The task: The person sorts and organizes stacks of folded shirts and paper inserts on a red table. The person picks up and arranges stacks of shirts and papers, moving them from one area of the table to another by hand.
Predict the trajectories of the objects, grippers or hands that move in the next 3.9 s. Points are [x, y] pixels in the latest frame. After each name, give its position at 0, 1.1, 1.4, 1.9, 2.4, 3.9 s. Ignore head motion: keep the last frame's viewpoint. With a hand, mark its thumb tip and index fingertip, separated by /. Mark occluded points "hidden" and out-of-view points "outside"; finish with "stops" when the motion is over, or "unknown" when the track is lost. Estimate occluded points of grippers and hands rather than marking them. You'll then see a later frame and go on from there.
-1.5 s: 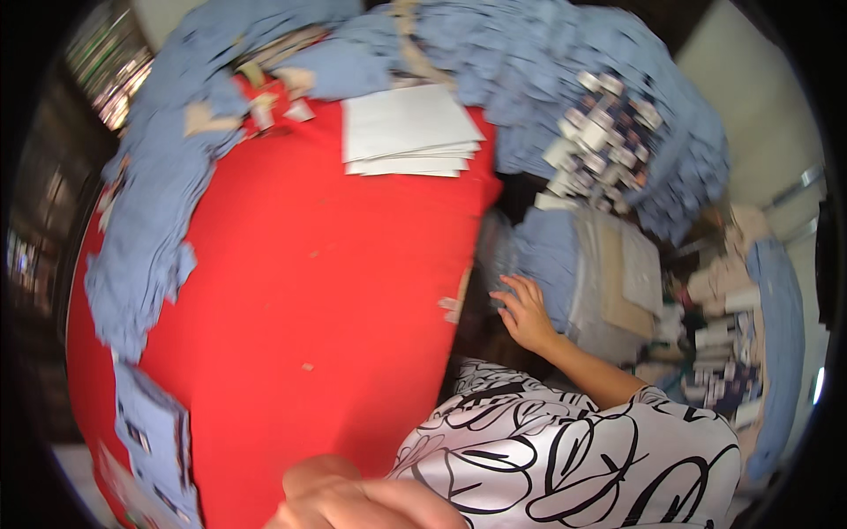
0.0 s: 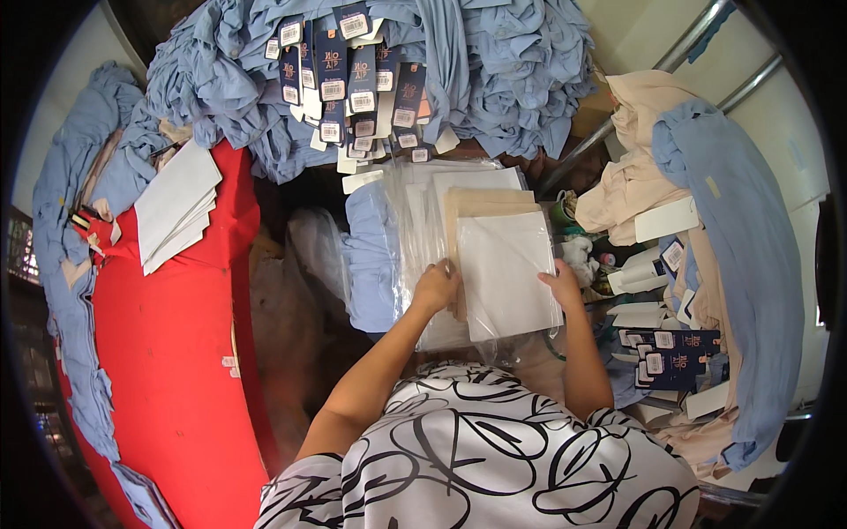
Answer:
stack of tan-backed paper inserts: [479, 204] [398, 281] [376, 283] [290, 286] [325, 264] [444, 298]
plastic-bagged pack of white inserts: [508, 275] [511, 262] [541, 275] [481, 242] [436, 238] [495, 251]
left hand: [460, 277]/[444, 263] [381, 303]/[373, 289] [341, 299]/[336, 284] [286, 317]/[300, 291] [288, 309]/[294, 283] [409, 306]/[412, 289]
right hand: [539, 276]/[544, 265] [533, 269]/[536, 255] [563, 274]/[565, 261] [480, 248]/[492, 236] [482, 238]/[489, 229] [512, 251]/[521, 236]

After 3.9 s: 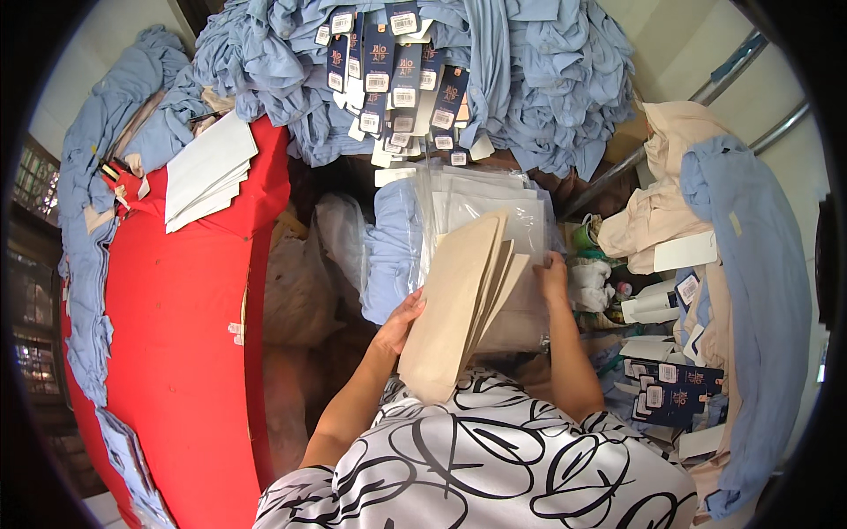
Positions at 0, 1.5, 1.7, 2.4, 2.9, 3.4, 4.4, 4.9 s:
stack of tan-backed paper inserts: [461, 302] [144, 147] [158, 174] [197, 174] hidden hidden hidden hidden
stack of white paper inserts: [209, 171] [209, 171] [209, 171] [231, 192] [105, 303] [137, 329] [120, 313] [133, 329]
left hand: [425, 303]/[430, 287] [198, 263]/[202, 252] [194, 245]/[206, 242] [190, 189]/[193, 192] [103, 359]/[97, 356] [156, 378]/[143, 376] [123, 373]/[84, 374] [147, 371]/[125, 369]
right hand: [534, 267]/[545, 253] [182, 178]/[176, 148] [199, 187]/[180, 174] [237, 160]/[246, 142] [135, 262]/[130, 243] [153, 307]/[144, 278] [118, 207]/[118, 207] [89, 202]/[92, 208]

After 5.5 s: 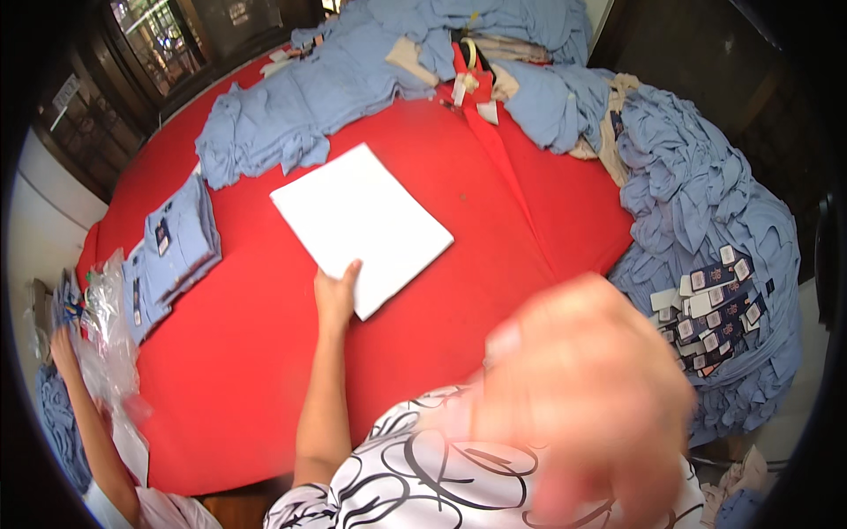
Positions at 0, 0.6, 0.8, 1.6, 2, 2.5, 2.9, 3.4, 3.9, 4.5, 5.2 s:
stack of white paper inserts: [361, 227] [374, 222] [370, 224] [386, 133] [397, 136] [440, 151] stops
plastic-bagged pack of white inserts: hidden hidden hidden [639, 442] [639, 442] [653, 449] [663, 447] [652, 453] [630, 470] [613, 502] [622, 466]
left hand: [358, 262]/[342, 253] [369, 250]/[353, 244] [361, 251]/[350, 244] [355, 138]/[353, 139] [358, 144]/[339, 139] [590, 411]/[597, 404] [610, 430]/[617, 414] [611, 423]/[627, 405] [616, 450]/[622, 442] [603, 427]/[632, 396] [610, 479]/[619, 446]
right hand: [512, 465]/[465, 467] outside outside [558, 361]/[572, 348] [613, 434]/[634, 429] [609, 444]/[623, 438] [630, 456]/[634, 449] [627, 459]/[634, 447] [614, 483]/[614, 483] [609, 525]/[619, 518] [628, 471]/[625, 467]

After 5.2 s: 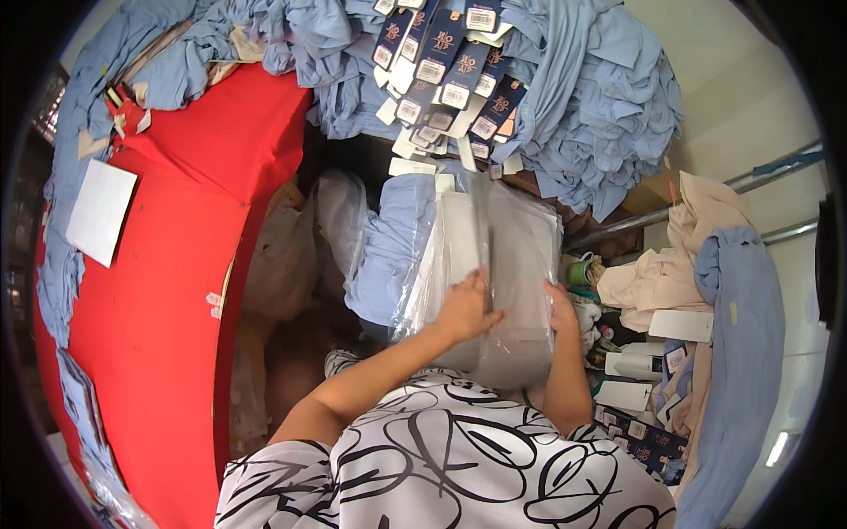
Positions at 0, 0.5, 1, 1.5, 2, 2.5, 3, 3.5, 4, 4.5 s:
plastic-bagged pack of white inserts: [519, 284] [499, 288] [524, 310] [476, 286] [480, 278] [466, 248] [486, 250] [496, 242] [495, 223] hidden
pile of plastic-bagged inserts: [453, 258] [447, 245] [458, 269] [448, 277] [474, 268] [473, 291] [514, 341] stops
bundle of white paper inserts: hidden hidden hidden hidden hidden hidden hidden [411, 262] [420, 243] [184, 302]
clear plastic bag: hidden hidden hidden hidden hidden hidden hidden [412, 280] [421, 262] [191, 318]
left hand: [502, 314]/[481, 273] [458, 288]/[435, 269] [469, 310]/[456, 286] [413, 258]/[410, 256] [437, 251]/[422, 243] [423, 239]/[402, 206] [431, 269]/[420, 250] [377, 271]/[377, 264] [370, 259]/[376, 251] [162, 342]/[163, 327]
right hand: [543, 281]/[541, 277] [533, 299]/[537, 289] [551, 330]/[551, 321] [506, 308]/[525, 307] [497, 300]/[529, 296] [489, 275]/[510, 263] [526, 289]/[526, 276] [523, 270]/[538, 267] [492, 269]/[489, 251] [213, 261]/[190, 234]

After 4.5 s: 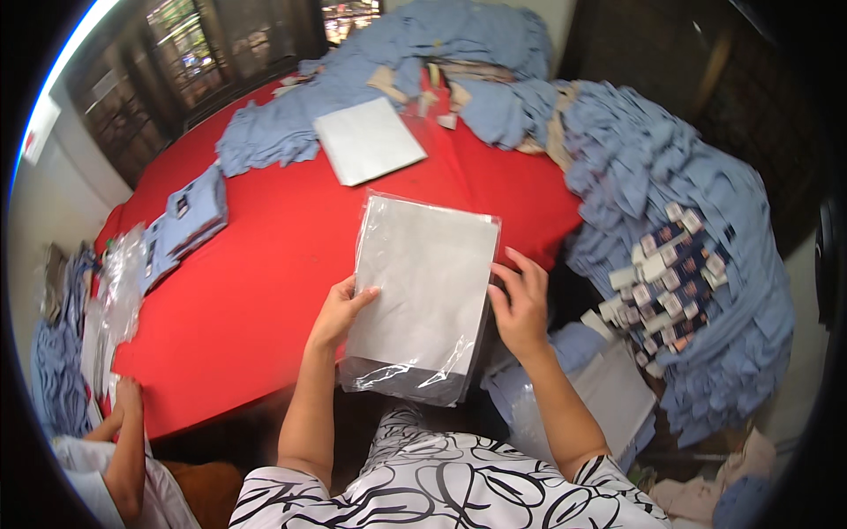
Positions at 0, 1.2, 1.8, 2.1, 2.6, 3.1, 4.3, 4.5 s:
bundle of white paper inserts: [423, 284] [294, 266] [301, 264] [301, 268] [307, 273] [299, 270] [356, 188] [360, 136]
clear plastic bag: [418, 299] [283, 279] [291, 274] [311, 268] [303, 262] [304, 260] [232, 255] [211, 263]
left hand: [378, 288]/[382, 278] [314, 284]/[291, 268] [300, 276]/[278, 261] [292, 284]/[271, 269] [260, 292]/[240, 279] [251, 287]/[232, 276] [181, 285]/[178, 279] [158, 300]/[156, 296]
right hand: [491, 290]/[499, 261] [335, 250]/[347, 240] [350, 225]/[355, 230] [380, 200]/[383, 210] [380, 210]/[382, 197] [366, 204]/[362, 205] [406, 144]/[402, 146] [414, 130]/[412, 134]

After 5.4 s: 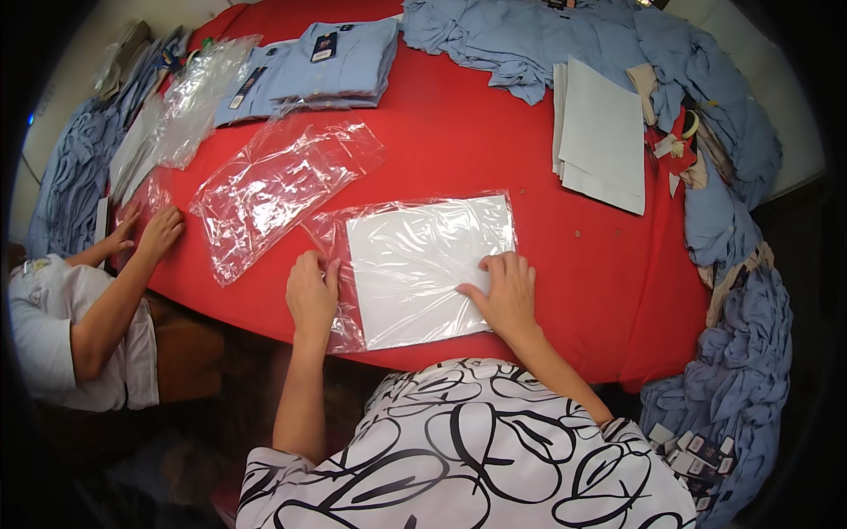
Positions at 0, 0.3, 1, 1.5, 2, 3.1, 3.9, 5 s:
plastic-bagged pack of white inserts: [423, 272] [431, 272] [461, 204] [448, 227] [426, 236] [440, 247] [439, 263] [426, 286]
left hand: [339, 263]/[322, 265] [330, 262]/[323, 266] [373, 229]/[361, 211] [366, 260]/[362, 227] [399, 262]/[376, 229] [403, 269]/[383, 228] [379, 268]/[349, 235] [317, 257]/[307, 248]
right hand: [465, 285]/[485, 268] [504, 265]/[523, 250] [511, 228]/[519, 209] [511, 182]/[518, 164] [525, 216]/[535, 207] [577, 225]/[573, 234] [569, 209]/[573, 203] [512, 250]/[511, 240]

